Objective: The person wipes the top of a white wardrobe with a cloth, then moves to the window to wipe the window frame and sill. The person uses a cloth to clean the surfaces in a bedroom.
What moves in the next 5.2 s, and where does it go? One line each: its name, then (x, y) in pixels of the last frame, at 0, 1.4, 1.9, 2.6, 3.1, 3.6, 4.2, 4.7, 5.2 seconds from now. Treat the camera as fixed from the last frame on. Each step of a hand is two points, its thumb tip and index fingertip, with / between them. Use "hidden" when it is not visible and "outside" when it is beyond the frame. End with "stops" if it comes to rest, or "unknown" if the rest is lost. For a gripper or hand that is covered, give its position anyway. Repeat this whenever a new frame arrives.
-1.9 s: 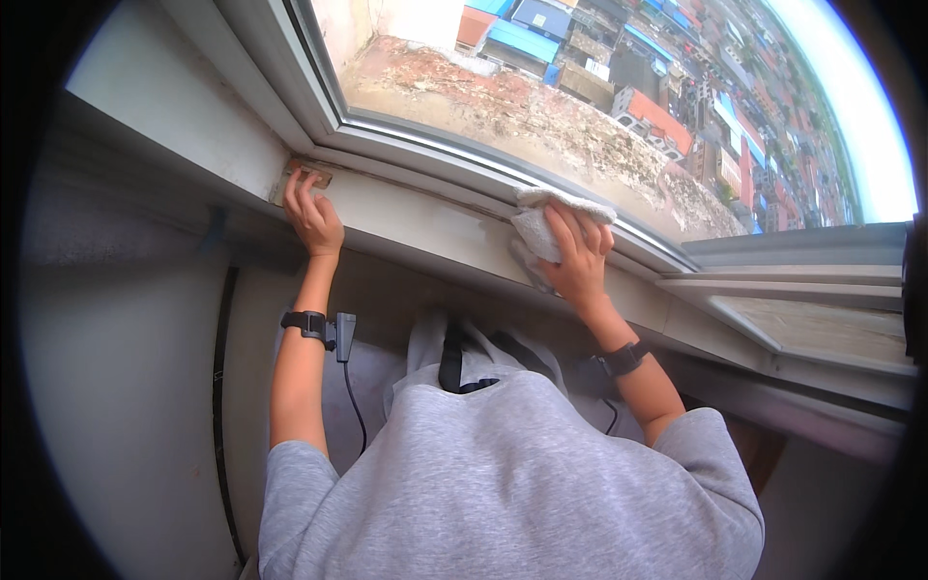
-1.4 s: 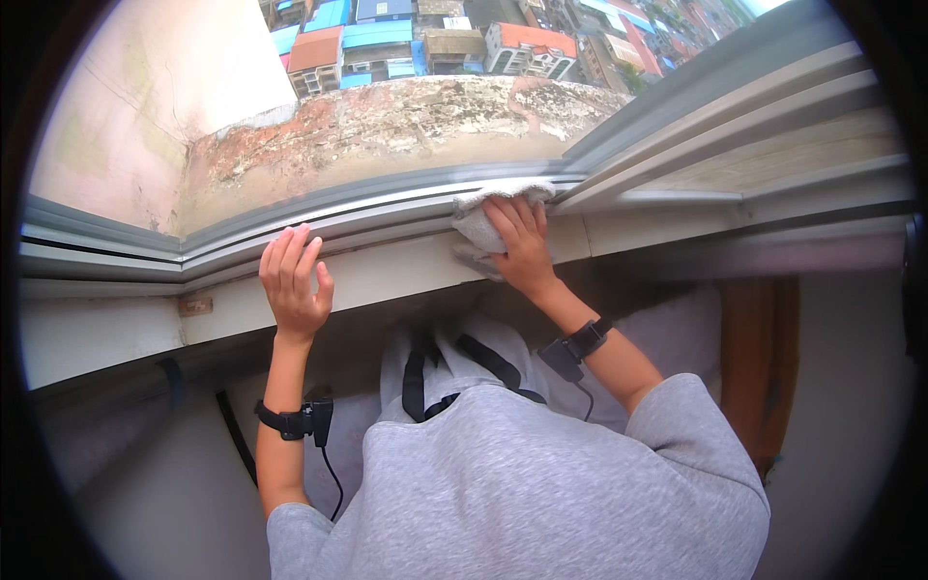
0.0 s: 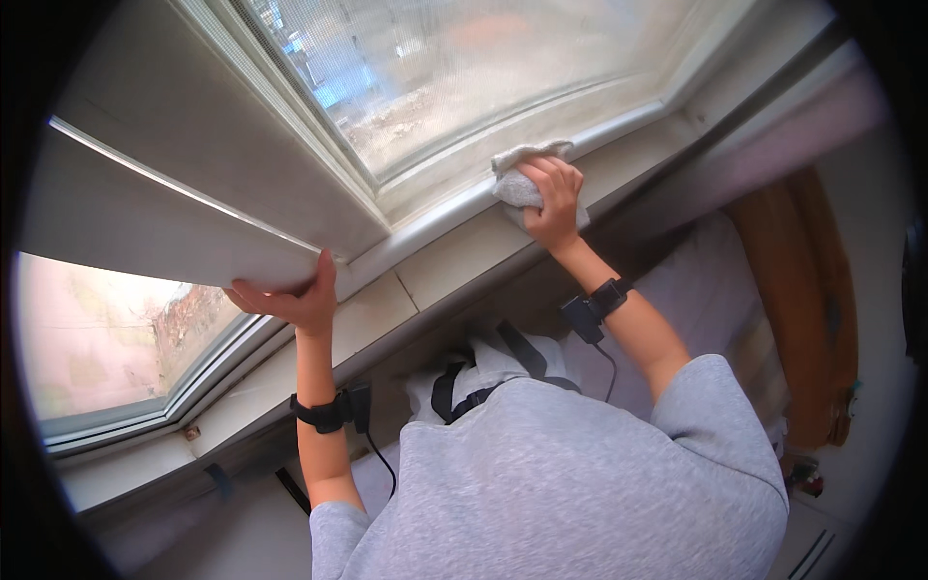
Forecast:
white cleaning cloth: (525, 183) (572, 190) (481, 254) (318, 380) (246, 425) (255, 466) (274, 498) (239, 490) (225, 429)
left hand: (314, 247)/(230, 279) (289, 250)/(207, 292) (318, 282)/(258, 284) (303, 403)/(285, 395) (241, 448)/(223, 443) (274, 484)/(270, 480) (285, 510)/(276, 514) (304, 530)/(303, 531) (268, 495)/(263, 491)
right hand: (532, 196)/(519, 168) (579, 184)/(584, 165) (488, 257)/(475, 228) (343, 376)/(301, 373) (250, 420)/(226, 421) (247, 460)/(237, 464) (261, 497)/(247, 501) (223, 489)/(210, 494) (222, 425)/(205, 423)

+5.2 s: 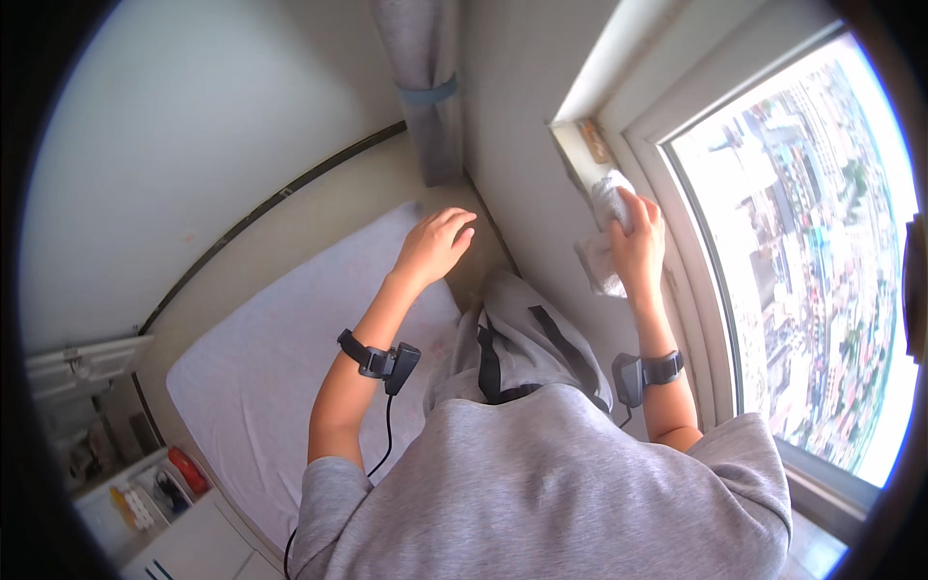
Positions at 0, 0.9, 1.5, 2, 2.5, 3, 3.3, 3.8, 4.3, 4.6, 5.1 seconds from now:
white cleaning cloth: (609, 229) (605, 238) (561, 226) (553, 180) (601, 249) (597, 250) (616, 282) (605, 271) (588, 232) (632, 304) (594, 232)
left hand: (471, 231)/(471, 216) (568, 205)/(587, 184) (535, 173)/(546, 156) (500, 184)/(504, 175) (551, 190)/(564, 171) (548, 197)/(572, 175) stops
right hand: (615, 225)/(621, 193) (604, 230)/(613, 201) (568, 215)/(580, 178) (537, 171)/(548, 144) (604, 238)/(618, 204) (599, 237)/(609, 205) (616, 267)/(623, 235) (608, 254)/(615, 223) (588, 219)/(592, 190) (632, 286)/(639, 257) (598, 227)/(611, 198)

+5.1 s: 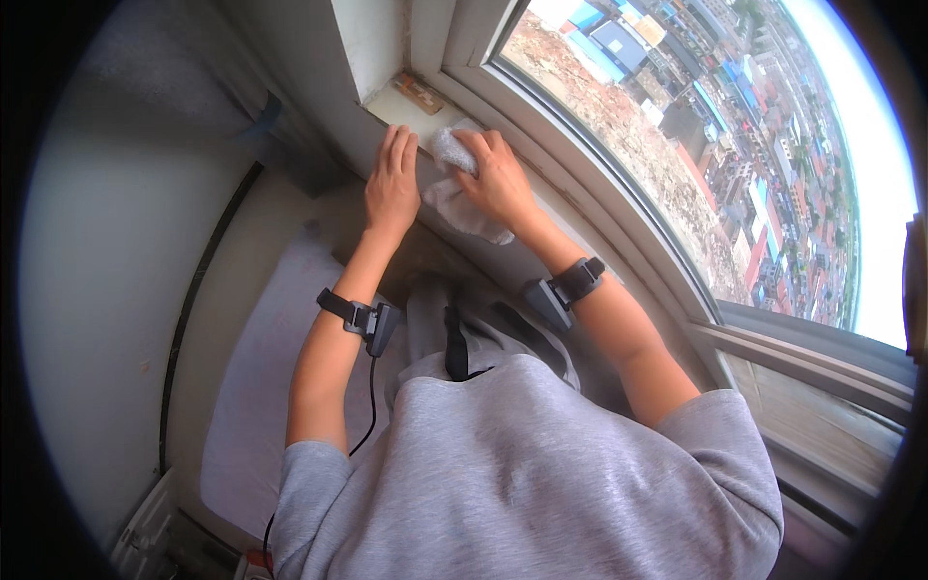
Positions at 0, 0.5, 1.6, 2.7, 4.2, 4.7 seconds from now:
white cleaning cloth: (460, 181) (582, 283) (630, 307) (555, 233) (618, 306) (554, 247)
left hand: (406, 166)/(413, 133) (400, 165)/(407, 134) (512, 151)/(501, 109) (504, 165)/(500, 123) (501, 161)/(498, 119) (447, 133)/(429, 93)
right hand: (463, 174)/(462, 139) (587, 280)/(591, 249) (626, 308)/(657, 278) (548, 236)/(578, 194) (621, 303)/(647, 271) (555, 241)/(580, 198)

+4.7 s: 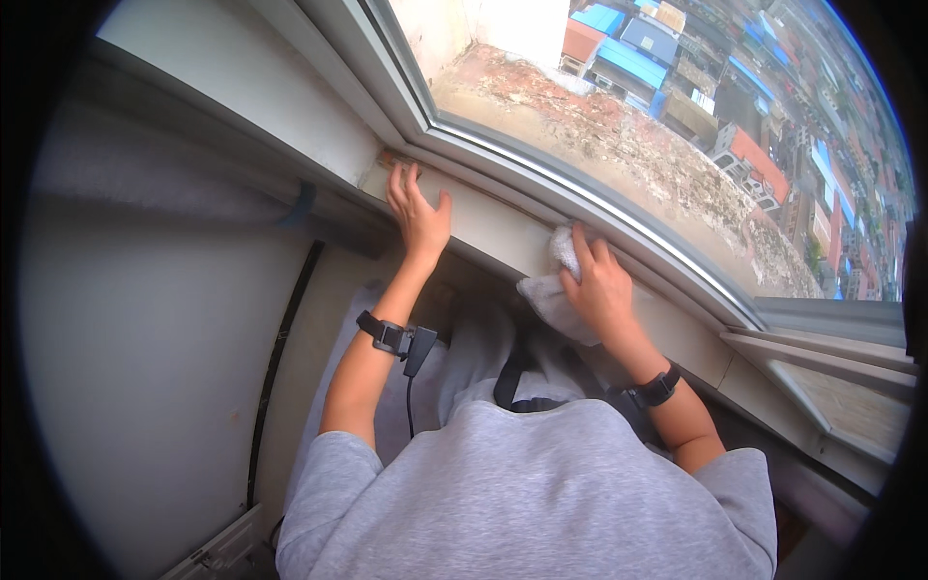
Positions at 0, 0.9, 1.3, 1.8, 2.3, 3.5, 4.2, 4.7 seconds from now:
white cleaning cloth: (561, 280) (445, 217) (589, 295) (639, 327) (527, 257) (600, 299) (589, 292) (612, 308)
left hand: (444, 192)/(413, 163) (428, 189)/(401, 158) (428, 173)/(404, 151) (487, 183)/(454, 153) (491, 197)/(465, 162) (489, 198)/(461, 162) (476, 192)/(456, 159) (484, 200)/(459, 165)
right hand: (563, 273)/(577, 224) (445, 201)/(447, 156) (596, 288)/(608, 241) (645, 318)/(664, 275) (532, 249)/(538, 199) (604, 296)/(614, 245) (595, 298)/(603, 251) (610, 314)/(621, 275)

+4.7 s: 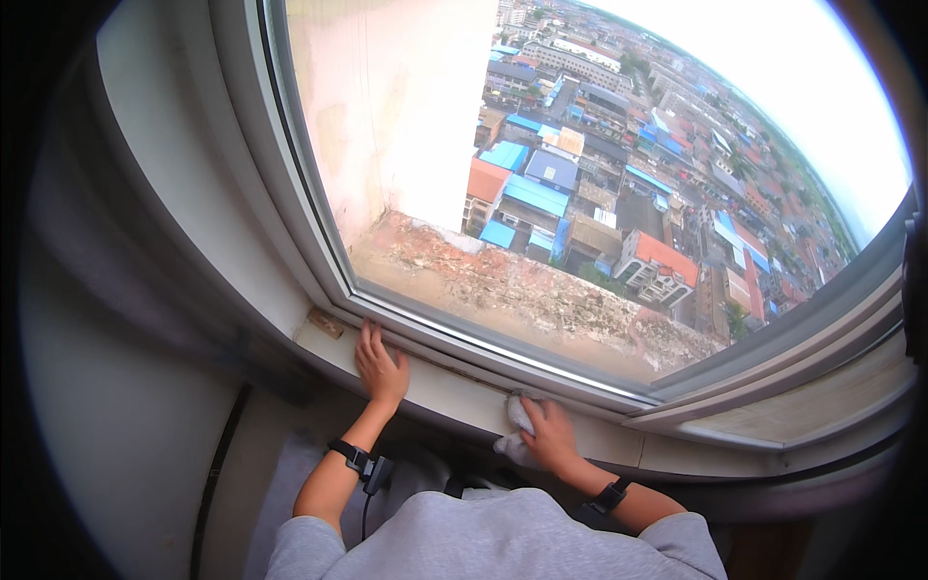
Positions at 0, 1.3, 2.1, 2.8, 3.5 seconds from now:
white cleaning cloth: (521, 428) (454, 407) (464, 426) (532, 429) (628, 465)
left hand: (398, 352)/(376, 323) (396, 350)/(379, 325) (382, 357)/(366, 326) (415, 369)/(416, 340) (563, 447)/(591, 435)
right hand: (520, 434)/(522, 399) (466, 420)/(452, 386) (476, 442)/(464, 409) (520, 445)/(530, 419) (620, 468)/(636, 452)

